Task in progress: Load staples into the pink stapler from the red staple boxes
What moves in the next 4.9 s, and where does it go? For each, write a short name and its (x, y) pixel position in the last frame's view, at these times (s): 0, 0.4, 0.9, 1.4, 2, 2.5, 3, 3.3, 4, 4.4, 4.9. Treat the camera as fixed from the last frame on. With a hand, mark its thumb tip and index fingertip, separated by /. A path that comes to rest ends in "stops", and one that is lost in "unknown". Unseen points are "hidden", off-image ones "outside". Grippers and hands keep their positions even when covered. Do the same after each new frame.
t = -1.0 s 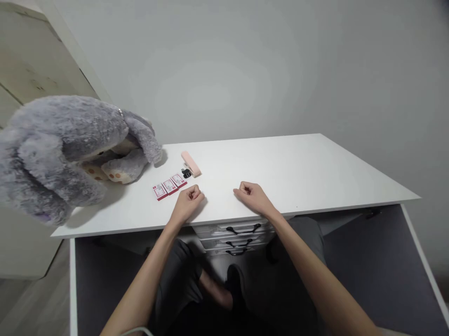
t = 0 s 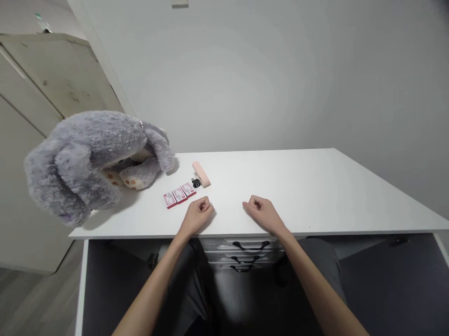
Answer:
pink stapler: (201, 175) (201, 175) (201, 175) (201, 175) (201, 175) (200, 175) (205, 175) (219, 182) (217, 203) stops
left hand: (212, 208)/(202, 211) (212, 209)/(202, 212) (211, 209)/(202, 212) (211, 209)/(202, 213) (210, 219)/(200, 224) (211, 218)/(201, 223) (211, 217)/(201, 222) (207, 209)/(199, 214) (211, 209)/(207, 215) (215, 212)/(209, 218) (221, 214)/(216, 218)
right hand: (244, 203)/(258, 210) (243, 204)/(258, 211) (243, 204)/(258, 211) (240, 205)/(255, 211) (217, 195)/(225, 201) (202, 186)/(209, 174) (210, 180)/(212, 180) (226, 187)/(227, 184) (220, 208)/(220, 203) (222, 208)/(222, 204) (223, 208)/(222, 203)

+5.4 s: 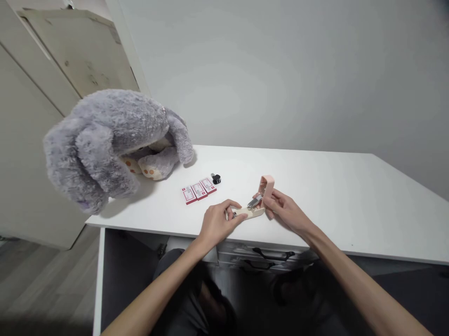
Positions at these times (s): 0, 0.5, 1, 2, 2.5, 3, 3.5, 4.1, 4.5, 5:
pink stapler: (260, 202) (265, 208) (273, 207) stops
red and white staple box: (208, 186) (208, 186) (208, 186) (210, 183) (215, 191) (234, 204) (227, 206) (218, 198) (218, 204) (219, 208)
silver strip of staples: hidden hidden hidden hidden hidden hidden hidden (230, 206) (226, 213) (227, 217)
left hand: (246, 215)/(241, 209) (237, 210)/(240, 209) (211, 196)/(204, 179) (208, 189)/(200, 175) (218, 203)/(209, 184) (235, 220)/(223, 194) (225, 207)/(218, 195) (215, 196)/(212, 192) (216, 198)/(213, 193) (219, 199)/(216, 196)
right hand: (263, 198)/(257, 199) (278, 208)/(276, 196) (291, 210)/(294, 203) (289, 211)/(291, 203) (288, 213)/(290, 204) (241, 212)/(239, 203) (233, 209)/(229, 206) (233, 206)/(234, 210) (231, 216)/(226, 212) (228, 224)/(226, 219)

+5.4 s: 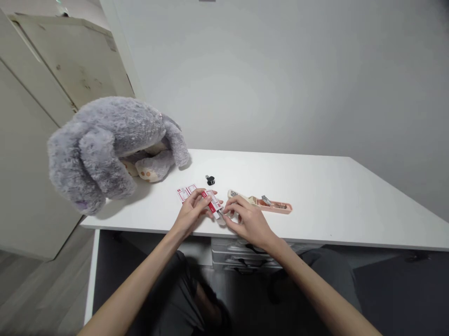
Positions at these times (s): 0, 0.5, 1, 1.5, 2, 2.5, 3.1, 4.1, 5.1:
red and white staple box: (213, 204) (208, 197) (206, 196) (208, 198) (211, 199) (199, 185) (203, 184) stops
silver strip of staples: (221, 213) (229, 204) (224, 210) (231, 211) (239, 211) (246, 212) (284, 196) (267, 195) hidden
left hand: (212, 196)/(209, 195) (206, 192)/(203, 189) (203, 192)/(200, 188) (206, 194)/(204, 188) (221, 209)/(213, 190) (209, 192)/(199, 177) (212, 189)/(205, 176) (236, 196)/(238, 192) (236, 198)/(238, 194)
right hand: (225, 217)/(222, 216) (230, 207)/(230, 210) (225, 212)/(226, 215) (221, 215)/(220, 217) (222, 218)/(221, 221) (249, 213)/(250, 209) (288, 196)/(284, 194) (272, 195)/(269, 194) (272, 203)/(272, 193)

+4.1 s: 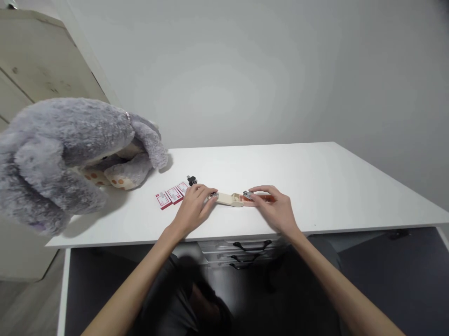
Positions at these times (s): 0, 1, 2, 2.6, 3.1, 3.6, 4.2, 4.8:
pink stapler: (238, 199) (238, 200) (227, 202) (246, 197) (249, 199) stops
red and white staple box: (183, 189) (183, 189) (183, 189) (183, 189) (192, 197) (239, 204) stops
red and white staple box: (174, 195) (174, 195) (174, 195) (174, 195) (182, 200) (227, 206) (224, 205) (233, 203)
red and white staple box: (163, 200) (163, 200) (163, 200) (163, 200) (172, 200) (189, 203) (212, 207) (226, 200)
left hand: (215, 198)/(218, 193) (216, 201)/(219, 195) (222, 212)/(218, 203) (212, 202)/(208, 190) (192, 212)/(190, 195) (233, 219)/(234, 196) (226, 216)/(220, 186) (243, 215)/(235, 176)
right hand: (252, 194)/(250, 192) (253, 202)/(254, 191) (222, 205)/(222, 197) (245, 206)/(248, 192) (251, 215)/(251, 200) (253, 206)/(251, 203) (266, 190)/(258, 197) (265, 190)/(258, 197)

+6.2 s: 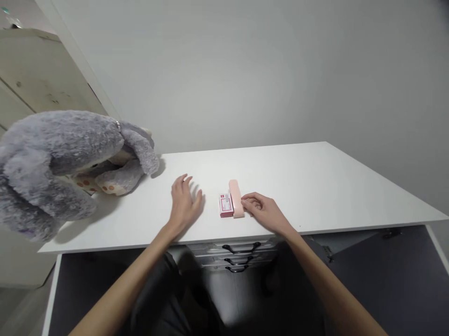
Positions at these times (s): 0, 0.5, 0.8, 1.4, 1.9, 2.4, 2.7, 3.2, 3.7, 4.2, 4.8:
pink stapler: (236, 199) (236, 199) (236, 199) (236, 199) (236, 199) (245, 198) (265, 191) (294, 181) (305, 179) stops
red and white staple box: (227, 215) (227, 215) (227, 215) (227, 215) (227, 215) (235, 217) (257, 210) (287, 197) (294, 192) stops
red and white staple box: (226, 211) (226, 211) (226, 211) (226, 211) (226, 211) (235, 212) (256, 205) (287, 193) (294, 189) stops
red and white staple box: (226, 203) (226, 203) (226, 203) (226, 203) (226, 203) (234, 205) (256, 199) (288, 187) (296, 183) stops
black binder clips: (198, 189) (212, 191) (224, 192) (224, 193) (224, 193) (227, 194) (246, 188) (274, 178) (283, 175) stops
left hand: (201, 191)/(195, 178) (205, 197)/(212, 188) (212, 201)/(223, 185) (187, 196)/(191, 183) (175, 197)/(179, 186) (175, 197)/(180, 186) (176, 196)/(180, 186) stops
right hand: (242, 202)/(241, 203) (243, 199)/(242, 203) (243, 199)/(242, 204) (254, 199)/(251, 202) (179, 223)/(183, 208) (201, 200)/(209, 188) (220, 194)/(226, 183) (250, 184)/(253, 175) (257, 179)/(261, 172) (250, 185)/(257, 174) (247, 187)/(251, 177)

